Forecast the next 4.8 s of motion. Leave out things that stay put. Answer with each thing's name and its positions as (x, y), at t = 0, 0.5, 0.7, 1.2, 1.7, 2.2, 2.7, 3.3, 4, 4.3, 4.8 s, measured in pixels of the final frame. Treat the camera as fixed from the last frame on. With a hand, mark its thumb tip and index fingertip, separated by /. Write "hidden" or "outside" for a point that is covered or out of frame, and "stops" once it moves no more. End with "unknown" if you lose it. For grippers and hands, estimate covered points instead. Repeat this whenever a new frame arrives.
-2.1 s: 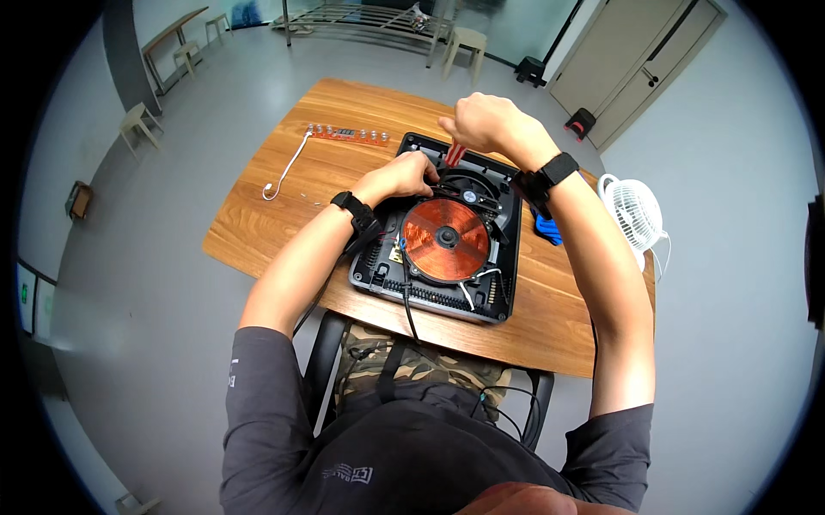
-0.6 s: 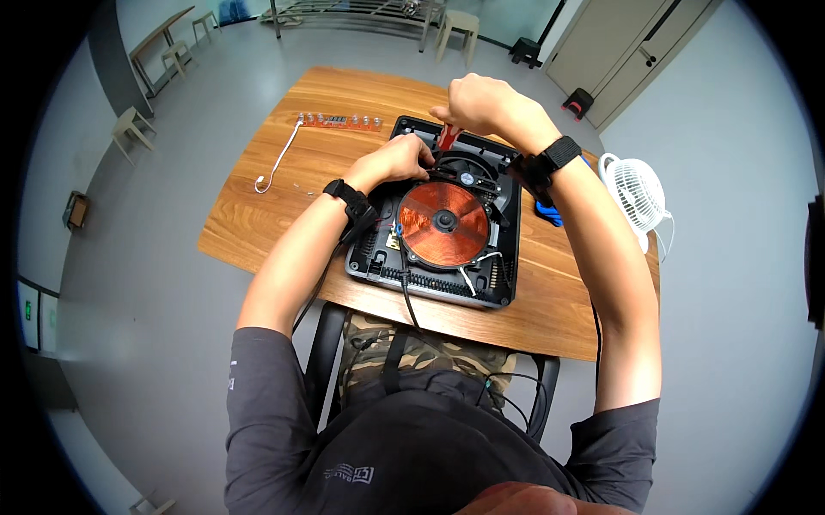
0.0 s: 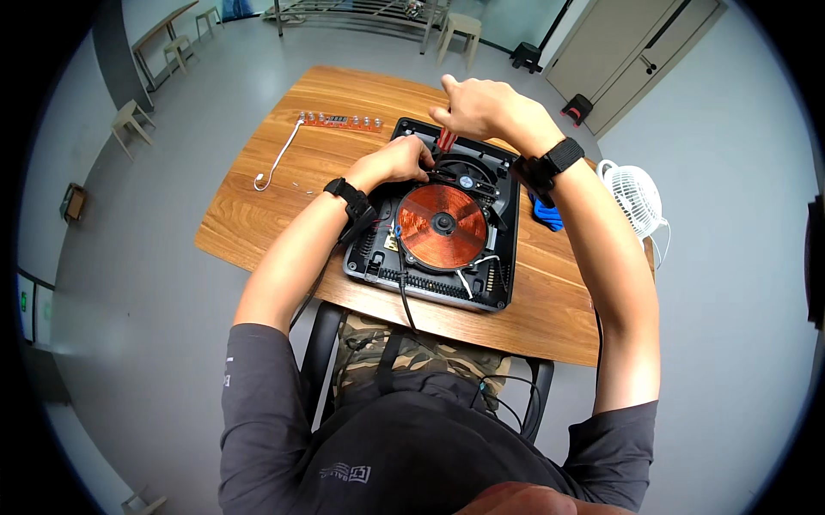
right hand: (432, 103)/(455, 99) (449, 114)/(468, 102) (447, 120)/(463, 109) (449, 121)/(462, 109) (454, 121)/(463, 106) (450, 124)/(456, 106) (445, 121)/(458, 110) (446, 118)/(459, 116) (450, 121)/(470, 114) (451, 134)/(466, 119) (443, 135)/(474, 137)

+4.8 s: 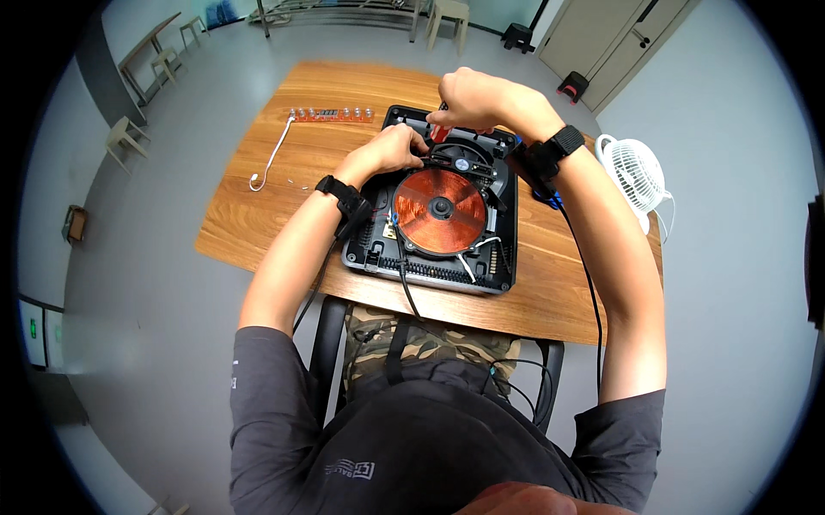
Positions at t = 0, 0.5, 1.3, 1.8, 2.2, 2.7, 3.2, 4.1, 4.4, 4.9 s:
red and black handled screwdriver: (440, 131) (446, 127) (575, 159) (548, 196) (534, 211) (537, 215) stops
orange control circuit board with white cable: (331, 116) (331, 116) (331, 116) (331, 116) (331, 116) (338, 115) (341, 113) (348, 70) (453, 90) (501, 124)
left hand: (418, 166)/(423, 150) (419, 166)/(424, 149) (419, 166)/(424, 149) (420, 164)/(424, 148) (386, 139)/(390, 126) (301, 125)/(310, 108) (334, 122)/(336, 109) (323, 82)/(322, 73) (405, 101)/(407, 88) (462, 133)/(464, 117)
right hand: (432, 118)/(464, 118) (440, 117)/(463, 110) (568, 158)/(591, 148) (546, 201)/(564, 191) (533, 225)/(548, 208) (530, 220)/(551, 210) (537, 193)/(550, 181) (510, 131)/(519, 116) (501, 135)/(505, 113) (500, 148)/(499, 127)

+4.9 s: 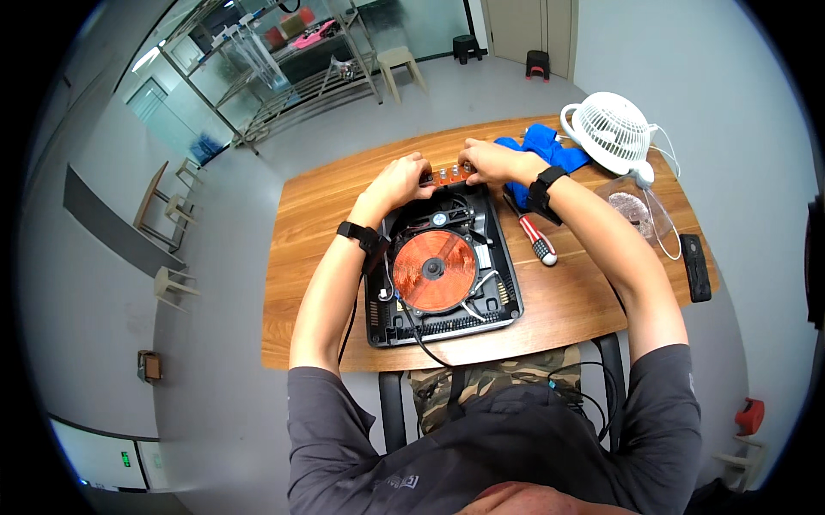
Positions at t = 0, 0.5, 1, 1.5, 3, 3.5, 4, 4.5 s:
orange control circuit board with white cable: (437, 178) (433, 188) (418, 192) (418, 192) (416, 196) (407, 201) (402, 205) (401, 204)
left hand: (430, 188)/(426, 174) (415, 191)/(414, 174) (378, 218)/(376, 198) (383, 213)/(380, 196) (380, 289)/(379, 282) (385, 281)/(385, 278) (397, 282)/(394, 278) (400, 282)/(394, 280)

